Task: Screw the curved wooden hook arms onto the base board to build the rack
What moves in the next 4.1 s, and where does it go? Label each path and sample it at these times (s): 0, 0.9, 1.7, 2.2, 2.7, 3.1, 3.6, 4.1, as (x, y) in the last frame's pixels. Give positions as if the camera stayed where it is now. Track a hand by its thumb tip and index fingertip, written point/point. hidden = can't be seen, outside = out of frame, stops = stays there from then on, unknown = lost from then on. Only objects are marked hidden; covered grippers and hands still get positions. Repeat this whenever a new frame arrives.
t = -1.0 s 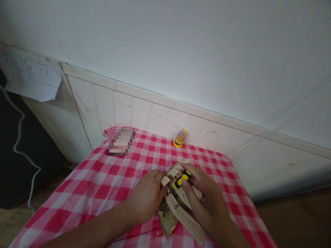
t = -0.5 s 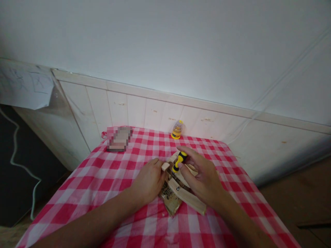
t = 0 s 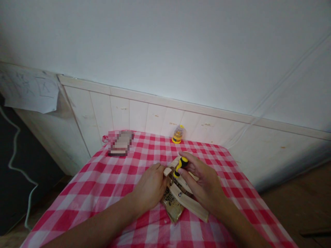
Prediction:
right hand: (181, 168)/(177, 153) (180, 168)/(175, 156) (179, 170)/(179, 160) (185, 169)/(177, 155) (180, 170)/(175, 159) (186, 167)/(181, 154) (183, 168)/(181, 154) (184, 171)/(177, 158)

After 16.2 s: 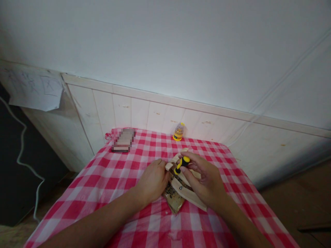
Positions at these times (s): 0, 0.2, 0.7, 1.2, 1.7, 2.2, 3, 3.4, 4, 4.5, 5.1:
right hand: (184, 166)/(178, 153) (184, 165)/(179, 153) (181, 166)/(180, 157) (183, 165)/(179, 156) (185, 164)/(180, 154) (184, 165)/(181, 154) (184, 166)/(182, 155) (183, 166)/(183, 156) (183, 167)/(180, 157) (181, 166)/(183, 157) (180, 167)/(182, 160)

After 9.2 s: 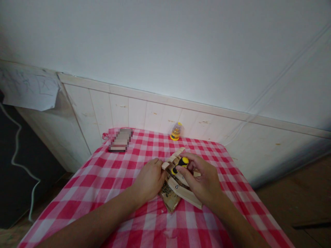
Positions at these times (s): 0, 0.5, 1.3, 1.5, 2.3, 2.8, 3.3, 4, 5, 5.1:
yellow and black screwdriver: (181, 165) (180, 165) (192, 167) (190, 169) (187, 171) stops
right hand: (180, 164)/(178, 156) (179, 165)/(176, 155) (189, 165)/(186, 153) (187, 169)/(185, 155) (187, 171)/(185, 159) (184, 171)/(187, 161) (189, 174)/(188, 165) (186, 173)/(188, 165) (184, 173)/(185, 164) (184, 173)/(186, 164)

